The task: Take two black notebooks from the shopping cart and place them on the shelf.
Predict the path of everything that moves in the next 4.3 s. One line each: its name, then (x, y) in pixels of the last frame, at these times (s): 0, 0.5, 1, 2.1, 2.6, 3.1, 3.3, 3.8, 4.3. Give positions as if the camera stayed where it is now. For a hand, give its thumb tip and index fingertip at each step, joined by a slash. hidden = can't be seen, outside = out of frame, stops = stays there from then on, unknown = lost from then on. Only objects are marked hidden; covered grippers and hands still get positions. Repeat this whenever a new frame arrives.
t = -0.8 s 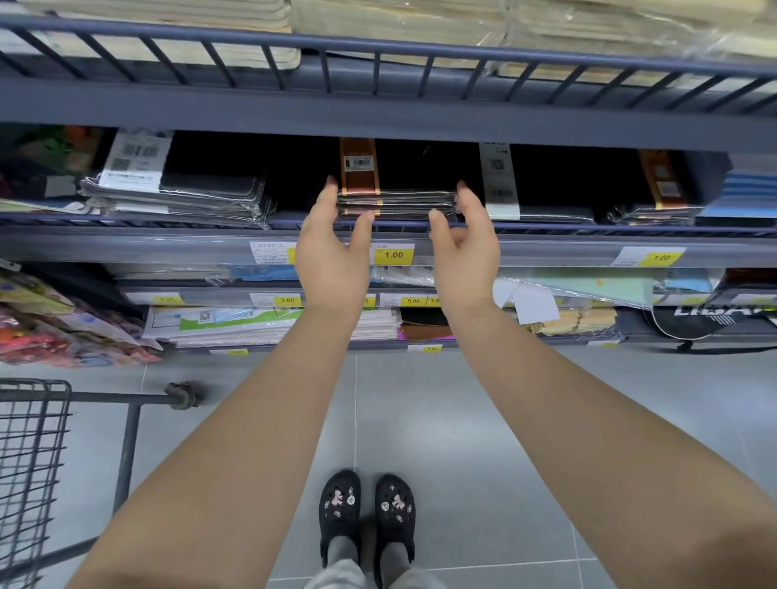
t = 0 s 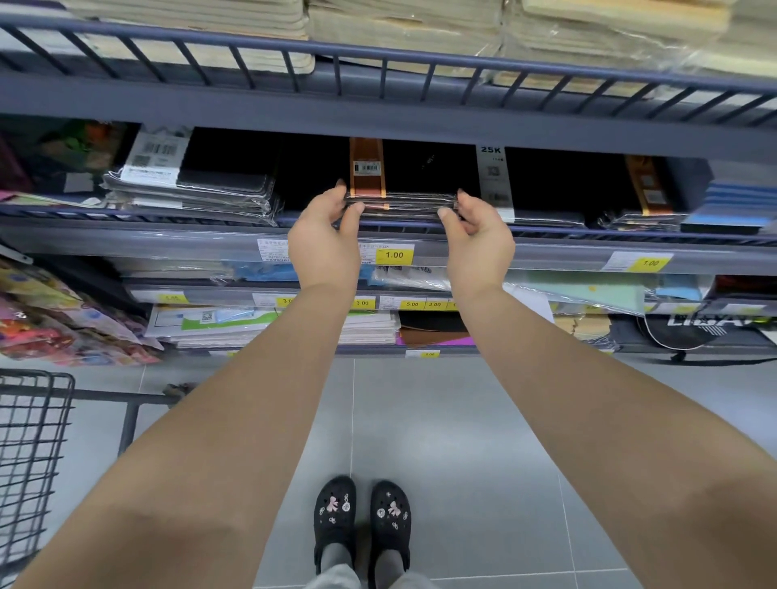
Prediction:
stack of black notebooks with white barcode bands: (198, 176) (198, 176) (198, 176) (206, 169) (218, 171) (204, 172) stops
left hand: (355, 206)/(338, 184) (333, 254)/(308, 213) (170, 268)/(128, 195) (192, 236)/(159, 169) (160, 228)/(138, 184) (147, 219)/(141, 188) (152, 211)/(121, 163) (171, 223)/(122, 168) (183, 238)/(118, 161)
right hand: (446, 212)/(458, 195) (395, 244)/(418, 210) (198, 286)/(235, 232) (229, 227)/(258, 174) (266, 229)/(296, 202) (267, 235)/(292, 186) (257, 227)/(297, 178) (259, 228)/(296, 175) (259, 245)/(291, 187)

